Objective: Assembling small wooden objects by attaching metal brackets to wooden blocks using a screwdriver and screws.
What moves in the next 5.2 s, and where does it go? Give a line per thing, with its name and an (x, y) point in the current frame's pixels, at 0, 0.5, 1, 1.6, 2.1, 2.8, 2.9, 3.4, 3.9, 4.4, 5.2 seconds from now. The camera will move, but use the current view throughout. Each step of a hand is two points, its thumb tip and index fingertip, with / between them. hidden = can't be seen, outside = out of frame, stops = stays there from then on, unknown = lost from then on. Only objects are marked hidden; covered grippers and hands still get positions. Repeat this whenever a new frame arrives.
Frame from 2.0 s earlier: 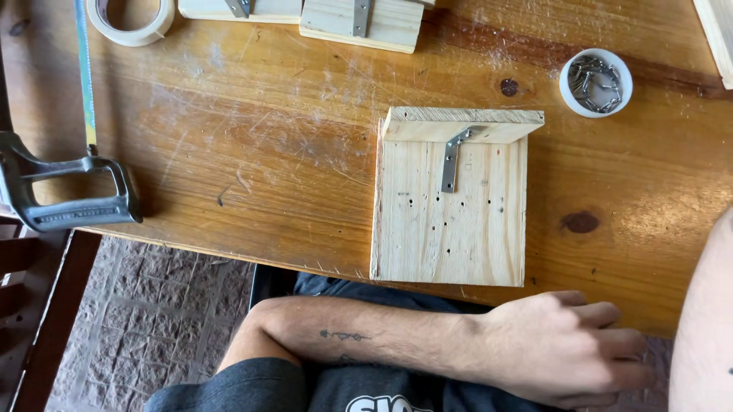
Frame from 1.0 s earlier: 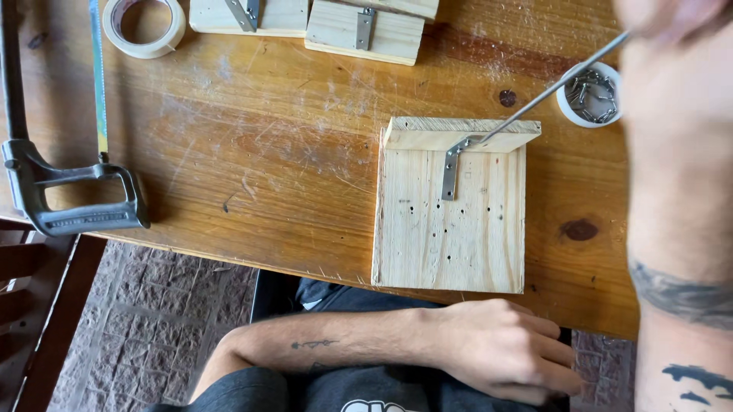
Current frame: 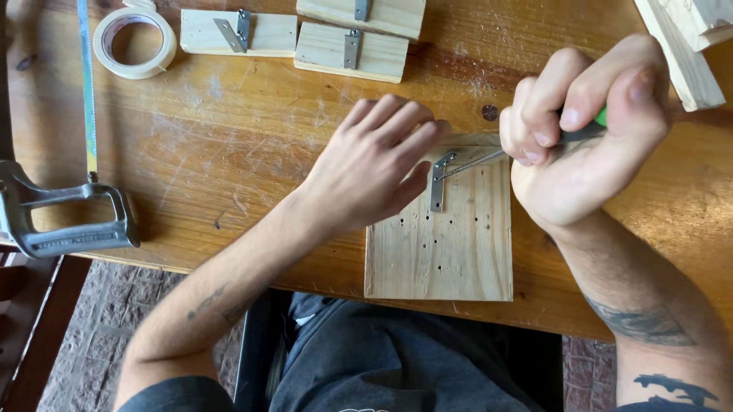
green and gray screwdriver: (538, 142) (496, 139) (507, 148) (506, 135) (514, 136) (517, 132) (517, 134) (515, 125) (516, 133) (511, 150) (505, 155)
left hand: (426, 164)/(441, 134) (463, 153)/(446, 141) (457, 152)/(458, 127) stops
right hand: (634, 70)/(581, 112) (516, 117)/(517, 72) (507, 137)/(561, 102) (532, 114)/(544, 75) (561, 96)/(564, 77) (582, 100)/(557, 61) (592, 97)/(539, 79) (599, 90)/(548, 66) (585, 101)/(537, 90) (560, 132)/(540, 116) (554, 141)/(536, 118)

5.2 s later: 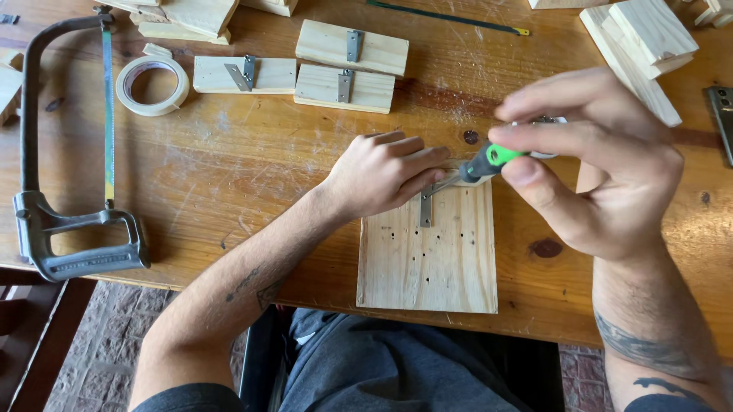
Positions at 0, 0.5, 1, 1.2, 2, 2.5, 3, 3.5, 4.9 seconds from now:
green and gray screwdriver: (475, 169) (479, 168) (481, 157) (480, 165) (483, 157) (482, 155) (484, 156) (481, 158) (582, 270)
right hand: (513, 156)/(499, 138) (511, 152)/(509, 140) (534, 136)/(512, 116) (509, 151)/(513, 132) (519, 131)/(524, 119) (540, 136)/(513, 119) (530, 131)/(524, 115) (526, 148)/(509, 128) (427, 200)/(440, 208)

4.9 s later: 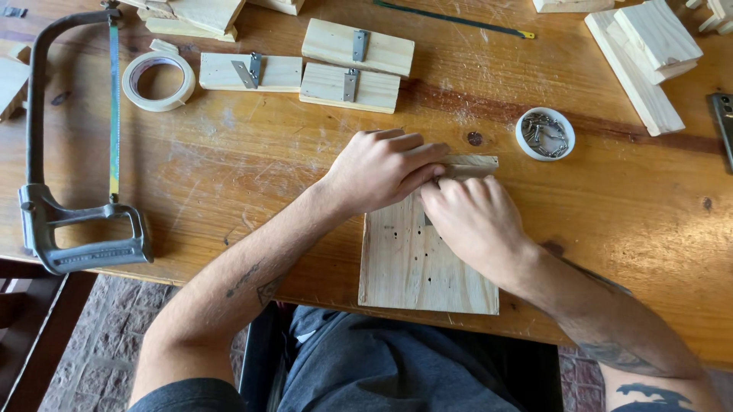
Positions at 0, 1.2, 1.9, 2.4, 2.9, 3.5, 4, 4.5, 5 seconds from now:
green and gray screwdriver: (584, 272) (674, 218) (645, 196) (542, 215) (576, 167) (533, 133) (559, 138) (566, 136) (578, 135)
small wooden block with metal bracket: (441, 167) (437, 167) (395, 94) (374, 65) (388, 101) (428, 211) (424, 210) (429, 211) (448, 225)
square wooden board with holes: (428, 241) (428, 241) (428, 241) (449, 179) (478, 82) stops
white cup of screws: (545, 134) (542, 134) (585, 163) (562, 172) stops
left hand: (440, 168)/(443, 155) (440, 176)/(440, 147) (404, 108)/(394, 80) (375, 73)/(358, 54) (396, 110)/(386, 88) (441, 205)/(433, 193) (406, 197)/(446, 206) (434, 239)/(446, 230) (450, 205)/(434, 195)
right hand: (431, 200)/(443, 208) (506, 124)/(533, 94) (465, 200)/(472, 180) (418, 247)/(382, 194) (461, 135)/(454, 113) (485, 132)/(482, 112) (496, 131)/(494, 122) (500, 129)/(500, 122) (511, 124)/(509, 118)

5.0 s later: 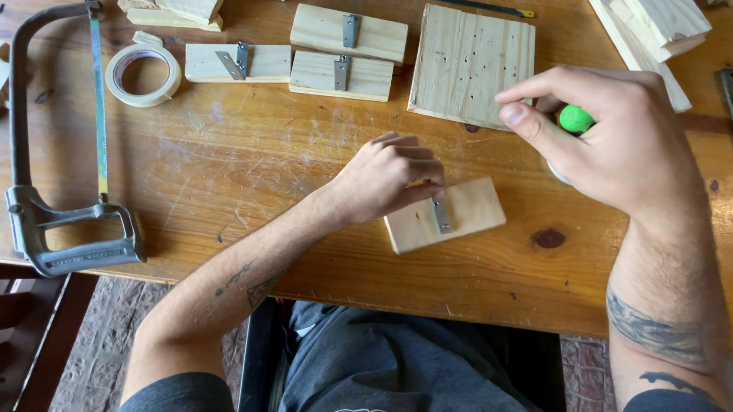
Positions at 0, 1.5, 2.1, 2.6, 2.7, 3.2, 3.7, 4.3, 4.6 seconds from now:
green and gray screwdriver: (576, 119) (576, 165) (542, 162) (513, 144) (500, 146) (500, 153) (501, 143) (497, 146) (492, 148)
left hand: (446, 195)/(430, 185) (433, 232)/(453, 173) (438, 230)/(445, 177) (439, 245)/(442, 176) (438, 245)/(442, 176) (439, 244)/(441, 177) (433, 243)/(442, 177) (428, 242)/(440, 175) (427, 241)/(437, 175)
right hand: (506, 110)/(504, 104) (684, 106)/(686, 131) (659, 93)/(582, 152) (565, 92)/(546, 104) (562, 95)/(538, 96) (535, 117)/(570, 105) (554, 104)/(544, 91) (558, 109)/(526, 92) (542, 114)/(539, 85)

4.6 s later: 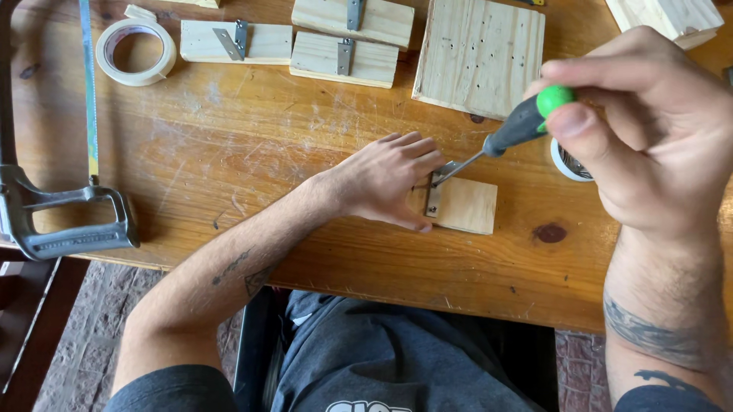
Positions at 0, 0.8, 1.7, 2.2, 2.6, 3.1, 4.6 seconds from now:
green and gray screwdriver: (504, 137) (506, 143) (502, 142) (503, 151) (500, 157) (500, 148) (493, 165)
left hand: (428, 233)/(441, 166) (415, 173)/(426, 166) (423, 191)/(424, 183) stops
right hand: (559, 103)/(557, 72) (550, 123)/(539, 96) (581, 106)/(552, 88) (550, 136)/(545, 116) (542, 144)/(539, 125) (577, 124)/(530, 116) (509, 150)/(503, 120)

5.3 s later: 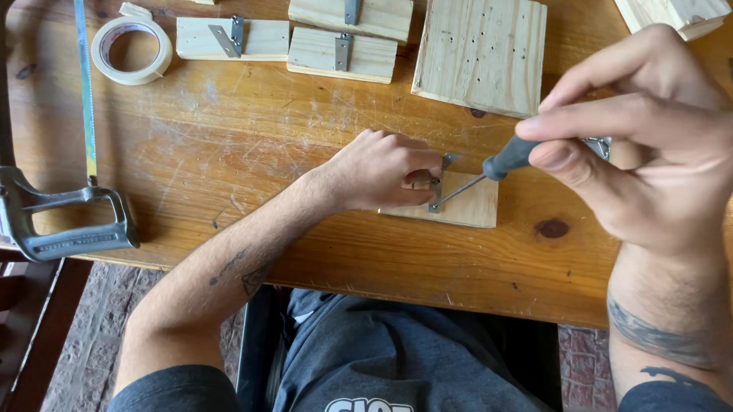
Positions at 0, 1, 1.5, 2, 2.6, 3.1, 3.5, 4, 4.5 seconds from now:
green and gray screwdriver: (502, 164) (500, 181) (500, 178) (499, 174) (496, 178) (493, 171) (497, 172) (493, 183) (493, 175)
right hand: (540, 142)/(533, 121) (548, 180)/(533, 155) (539, 175)/(530, 143) (548, 157)/(536, 130) (548, 164)/(518, 152) (530, 157)/(525, 123) (566, 149)/(530, 127) (540, 176)/(517, 156) (568, 155)/(522, 145)

